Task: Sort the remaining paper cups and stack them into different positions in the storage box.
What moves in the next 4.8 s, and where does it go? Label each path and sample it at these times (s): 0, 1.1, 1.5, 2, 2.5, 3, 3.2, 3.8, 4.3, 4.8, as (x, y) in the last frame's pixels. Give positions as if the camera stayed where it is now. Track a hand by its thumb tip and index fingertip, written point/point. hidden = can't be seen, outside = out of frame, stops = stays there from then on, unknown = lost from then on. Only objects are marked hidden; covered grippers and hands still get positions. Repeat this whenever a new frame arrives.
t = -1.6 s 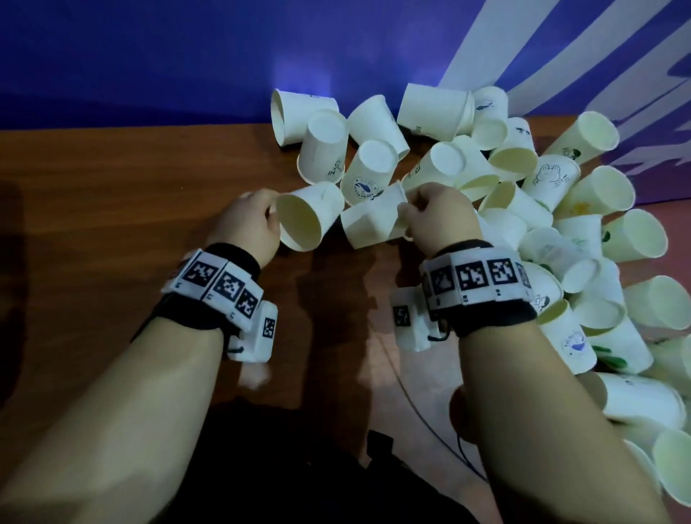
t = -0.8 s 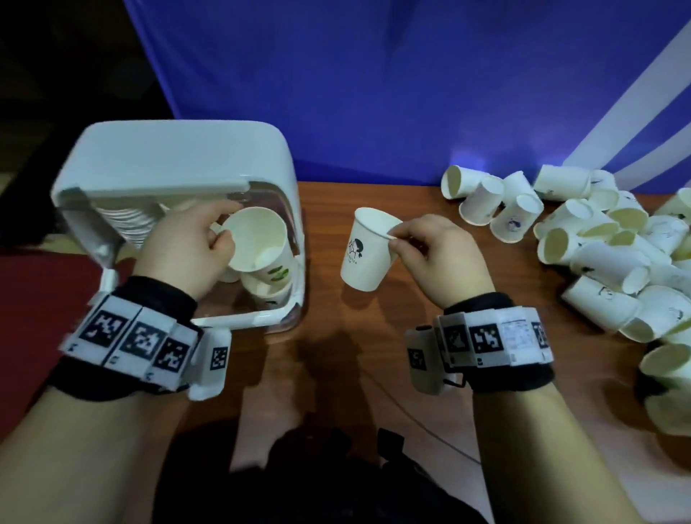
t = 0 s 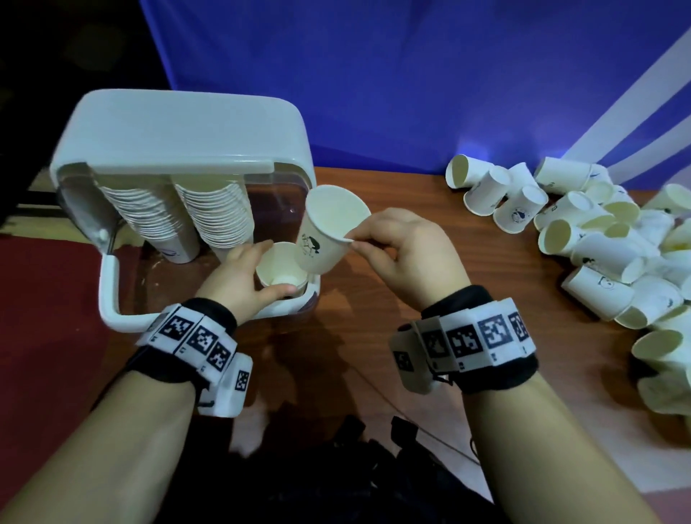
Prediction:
white paper cup with cartoon figure: (328, 227) hidden hidden hidden (281, 266) (281, 266) (281, 266) hidden hidden hidden
white paper cup with Hi cat drawing: (487, 190) (487, 190) (487, 190) (491, 190) (467, 186) (369, 166) (342, 168) (290, 239) (286, 254) hidden
white paper cup with round blue logo: (520, 208) (520, 208) (520, 208) (517, 211) (546, 185) (476, 193) (446, 190) (384, 219) (317, 193) (271, 252)
left hand: (300, 285)/(273, 242) (365, 237)/(360, 206) (487, 198)/(481, 169) (502, 197)/(484, 166) (486, 200)/(463, 159) (368, 177)/(369, 126) (323, 214)/(320, 142) (283, 278)/(269, 217) (281, 297)/(267, 234) (274, 299)/(265, 237)
right hand: (355, 242)/(348, 237) (432, 232)/(423, 216) (531, 206)/(538, 178) (515, 206)/(510, 193) (536, 197)/(545, 162) (463, 220)/(481, 162) (437, 223)/(461, 166) (383, 254)/(405, 208) (312, 235)/(346, 180) (287, 296)/(316, 231)

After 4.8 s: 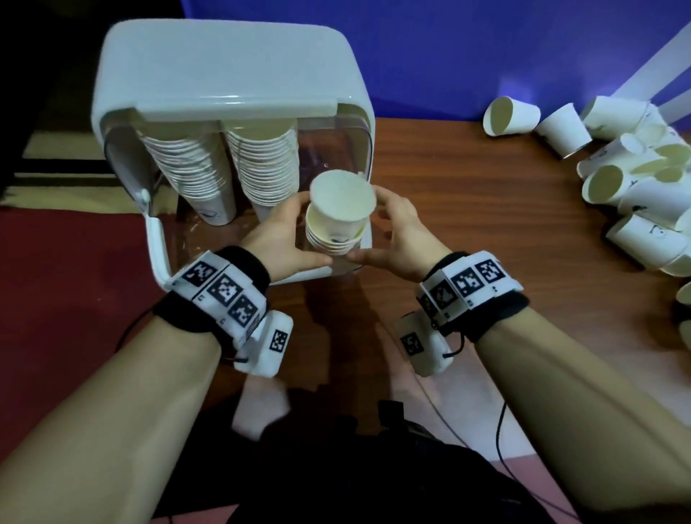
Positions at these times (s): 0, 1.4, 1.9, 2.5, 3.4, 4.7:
white paper cup with round blue logo: (341, 205) hidden (485, 262) hidden hidden hidden
white paper cup with green plant print: hidden outside (568, 248) (342, 210) hidden hidden
white paper cup with HELLO smiley: hidden outside (655, 256) (462, 186) (357, 214) hidden
left hand: (331, 258)/(314, 192) outside (572, 253)/(563, 245) (338, 221)/(334, 222) (377, 243)/(344, 179) outside
right hand: (346, 254)/(368, 185) outside (681, 265)/(662, 250) (490, 200)/(475, 195) (403, 232)/(377, 204) outside

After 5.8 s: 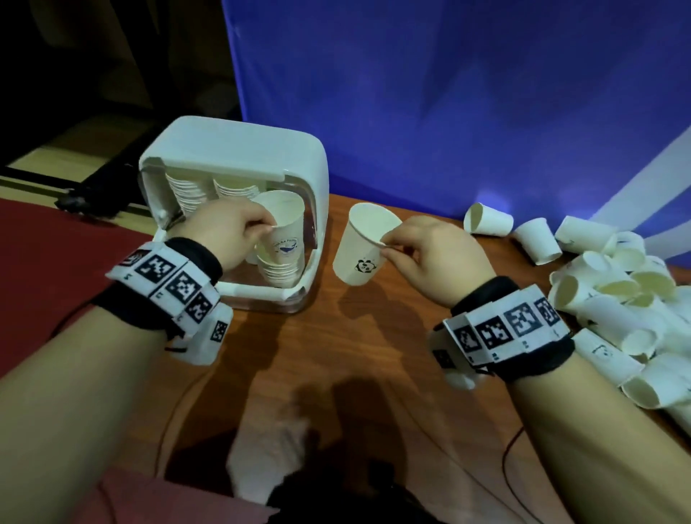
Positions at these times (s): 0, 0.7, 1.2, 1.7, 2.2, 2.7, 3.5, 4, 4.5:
white paper cup with panda print: (364, 243) (273, 232) (273, 239) hidden hidden hidden hidden hidden hidden
white paper cup with faint print: hidden hidden hidden hidden outside outside (293, 208) (272, 216) hidden
white paper cup with green leaf: outside outside outside outside outside outside (419, 249) (324, 190) (275, 225)
left hand: (269, 219)/(271, 217) (283, 271)/(265, 231) (274, 254)/(264, 212) (581, 364)/(584, 338) outside outside (300, 226)/(265, 167) (282, 248)/(259, 196) (292, 265)/(271, 224)
right hand: (381, 246)/(379, 239) (295, 242)/(282, 243) (307, 247)/(294, 226) (675, 363)/(651, 339) outside outside (430, 249)/(427, 248) (325, 192)/(331, 196) (282, 246)/(278, 244)

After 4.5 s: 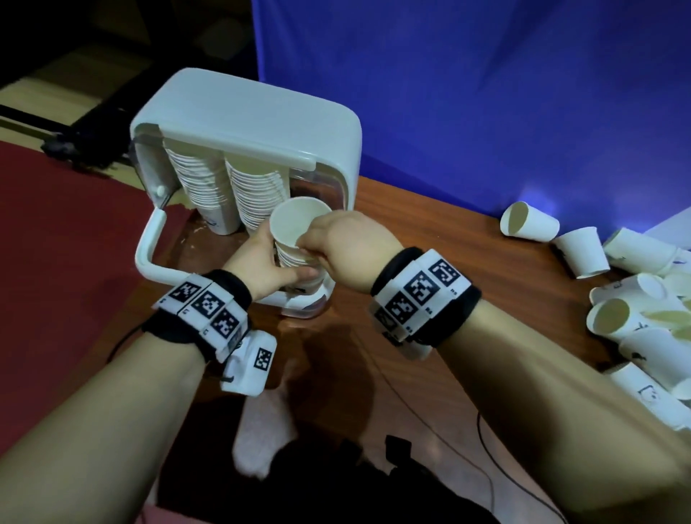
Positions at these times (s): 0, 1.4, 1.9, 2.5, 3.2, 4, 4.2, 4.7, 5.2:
white paper cup with green leaf: (299, 225) hidden hidden (316, 244) hidden hidden hidden hidden hidden
white paper cup with small black drawing: (648, 395) (639, 401) (606, 369) (280, 197) (302, 236) hidden hidden hidden hidden
white paper cup with dark print: (656, 359) (660, 341) outside (437, 227) (329, 181) (339, 244) (339, 244) hidden hidden
white paper cup with cartoon figure: outside outside outside outside outside outside outside outside (665, 414)
left hand: (315, 271)/(291, 217) (634, 406)/(634, 362) (617, 408)/(604, 341) (313, 243)/(270, 167) (311, 269)/(291, 209) (365, 287)/(354, 198) (491, 330)/(499, 289) outside outside/(654, 385)
right hand: (308, 253)/(301, 247) (666, 342)/(674, 346) outside (424, 253)/(446, 216) (322, 218)/(355, 167) (451, 294)/(467, 252) (596, 356)/(593, 330) outside outside

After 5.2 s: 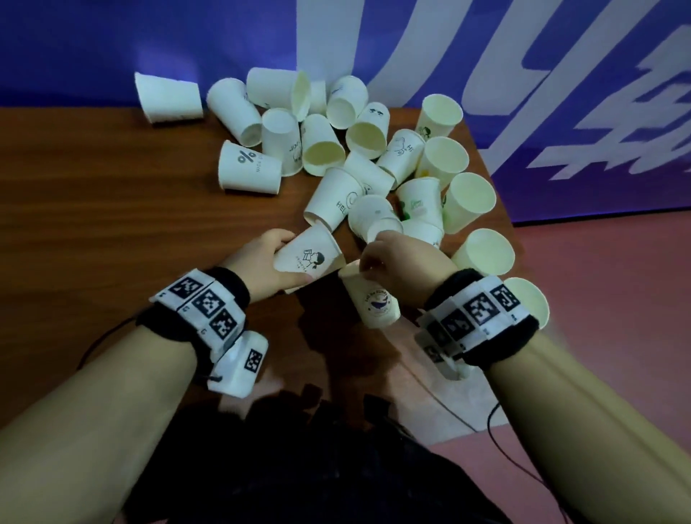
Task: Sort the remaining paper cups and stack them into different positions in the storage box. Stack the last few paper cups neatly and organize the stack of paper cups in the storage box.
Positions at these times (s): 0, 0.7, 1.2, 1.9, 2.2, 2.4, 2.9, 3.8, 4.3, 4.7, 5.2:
white paper cup with cartoon figure: (309, 257) outside outside hidden hidden hidden hidden hidden hidden hidden hidden
white paper cup with round blue logo: (370, 295) outside outside outside outside outside outside outside hidden hidden hidden
left hand: (313, 275)/(294, 232) outside outside outside outside outside outside outside outside (146, 176)/(155, 154) (225, 172)/(228, 170)
right hand: (361, 263)/(357, 263) outside outside outside outside outside outside outside outside (312, 168)/(327, 148) (326, 163)/(330, 177)

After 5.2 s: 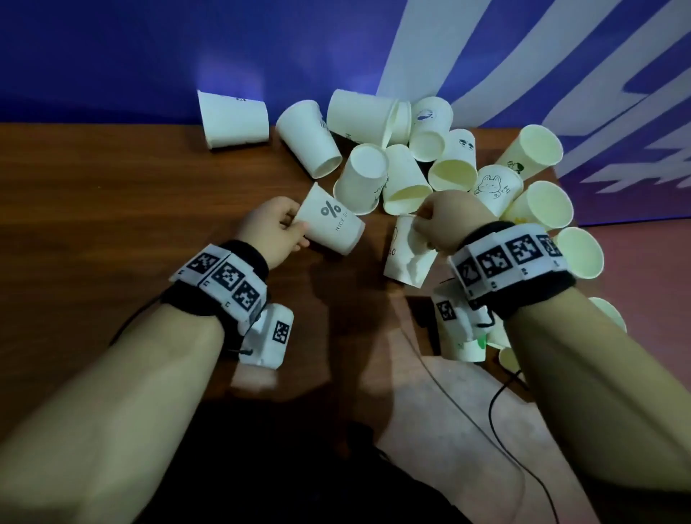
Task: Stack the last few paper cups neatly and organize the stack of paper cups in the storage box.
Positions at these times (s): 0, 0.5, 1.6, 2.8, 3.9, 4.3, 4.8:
white paper cup with percent sign: (329, 219) (3, 280) outside hidden hidden hidden outside
white paper cup with HELLO smiley: (410, 251) (167, 262) outside outside hidden hidden hidden
white paper cup with black lettering: (232, 119) (232, 119) (232, 119) (232, 119) (114, 102) outside outside
white paper cup with small dark mark: (309, 138) (309, 138) (309, 138) (265, 176) (292, 200) (128, 199) outside
left hand: (305, 220)/(308, 217) outside outside outside (61, 103)/(71, 106) unknown
right hand: (423, 216)/(422, 228) (210, 261)/(217, 253) outside (16, 284)/(42, 257) (199, 169)/(210, 171) outside unknown

